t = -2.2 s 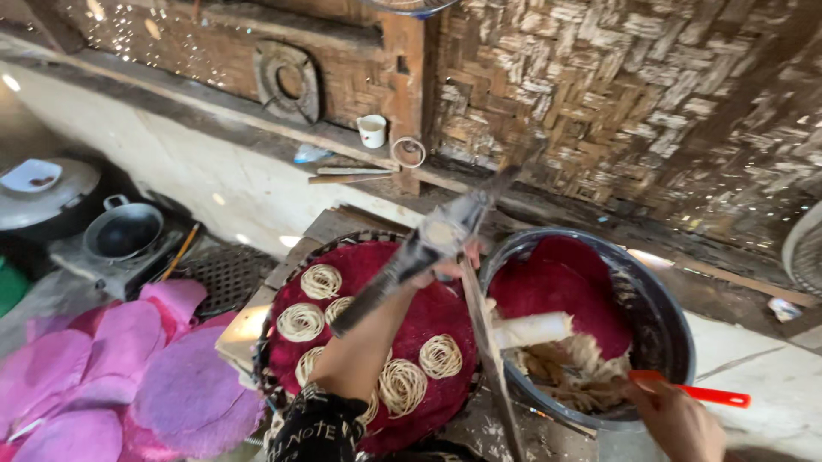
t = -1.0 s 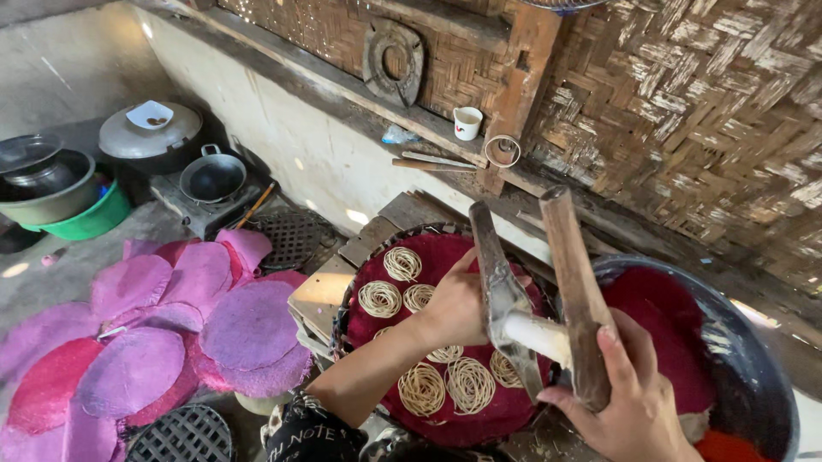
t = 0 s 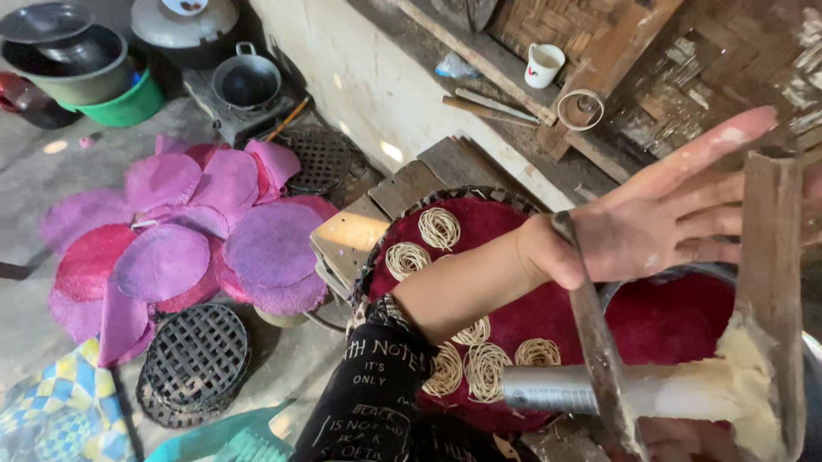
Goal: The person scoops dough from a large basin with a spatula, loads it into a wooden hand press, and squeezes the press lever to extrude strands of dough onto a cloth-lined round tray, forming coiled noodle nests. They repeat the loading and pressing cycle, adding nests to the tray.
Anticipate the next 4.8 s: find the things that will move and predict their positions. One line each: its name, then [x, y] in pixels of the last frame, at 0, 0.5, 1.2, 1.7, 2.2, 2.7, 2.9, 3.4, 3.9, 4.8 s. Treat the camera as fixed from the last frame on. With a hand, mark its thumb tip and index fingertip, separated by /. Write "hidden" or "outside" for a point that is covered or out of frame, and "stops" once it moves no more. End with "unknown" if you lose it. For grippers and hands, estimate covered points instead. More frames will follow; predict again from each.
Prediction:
wooden press handle with metal barrel: [598, 389] [552, 303] [568, 319] [552, 331] [587, 317] [591, 325] [597, 307] [579, 309] [593, 338] [704, 324]
wooden press handle with white plunger: [764, 366] [615, 293] [631, 324] [606, 342] [653, 331] [642, 328] [645, 314] [629, 323] [639, 347] [765, 347]
left hand: [570, 281]/[724, 134] [524, 162]/[545, 160] [510, 166]/[530, 177] [507, 187]/[521, 204] [558, 152]/[586, 172] [541, 163]/[565, 187] [534, 142]/[561, 172] [516, 132]/[549, 167] [555, 171]/[605, 196] [360, 328]/[364, 311]
right hand: [719, 439]/[616, 355] [665, 377]/[609, 356] [685, 434]/[642, 392] [639, 440]/[613, 406] [677, 416]/[649, 387] [669, 394]/[645, 391] [683, 399]/[650, 384] [652, 405]/[637, 382] [667, 434]/[639, 410] [755, 422]/[707, 381]

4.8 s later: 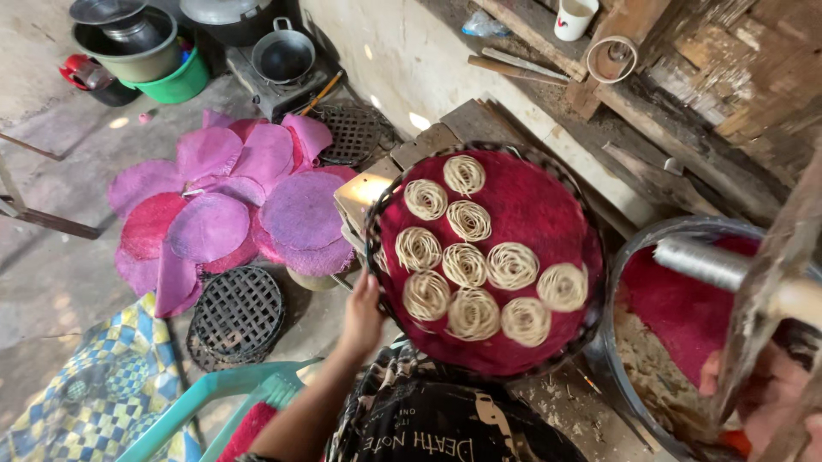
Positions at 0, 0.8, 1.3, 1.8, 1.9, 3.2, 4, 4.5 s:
wooden press handle with metal barrel: [732, 282] [595, 283] [561, 243] [557, 252] [574, 258] [579, 304] [584, 303] [565, 317]
wooden press handle with white plunger: [799, 305] [670, 282] [602, 238] [601, 247] [622, 256] [624, 307] [631, 312] [598, 327]
left hand: [375, 277]/[381, 263] [538, 49]/[680, 47] [494, 81]/[560, 71] [482, 74]/[551, 67] [493, 86]/[556, 80] [533, 119]/[601, 123] [521, 128]/[579, 137] [513, 160]/[559, 177]
right hand: [776, 379]/[732, 344] [702, 366]/[637, 329] [633, 288]/[606, 313] [641, 325]/[634, 337] [659, 327]/[656, 334] [666, 374]/[637, 397] [679, 390]/[683, 385] [637, 393]/[633, 376]

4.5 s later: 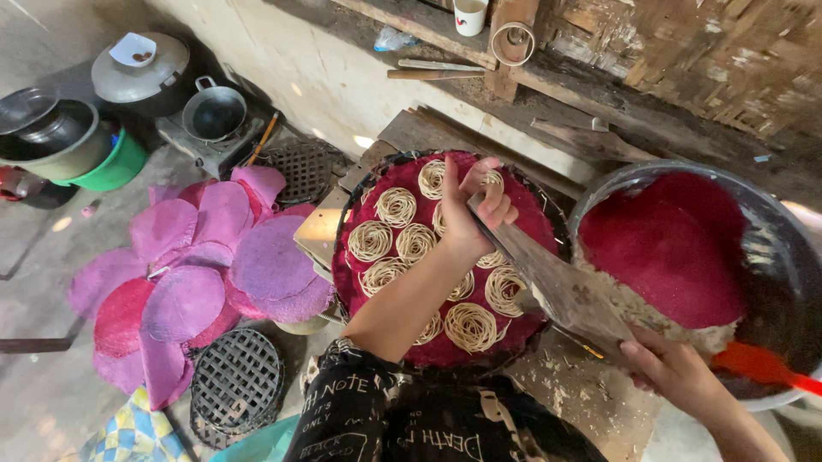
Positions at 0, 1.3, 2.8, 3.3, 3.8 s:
wooden press handle with metal barrel: [539, 293] [653, 326] [455, 265] [472, 284] [523, 276]
wooden press handle with white plunger: [572, 293] [763, 364] [566, 305] [573, 319] [575, 324]
dough-covered metal spatula: [707, 398] [707, 398] [655, 342] [597, 324] [690, 341]
left hand: [447, 161]/[492, 166] [576, 311]/[589, 309] [502, 276]/[507, 242] [517, 298]/[525, 260] [537, 324]/[552, 282]
right hand: [627, 343]/[619, 328] [769, 311]/[794, 297] [680, 350]/[686, 350] [598, 329]/[596, 310] [754, 384]/[744, 371]

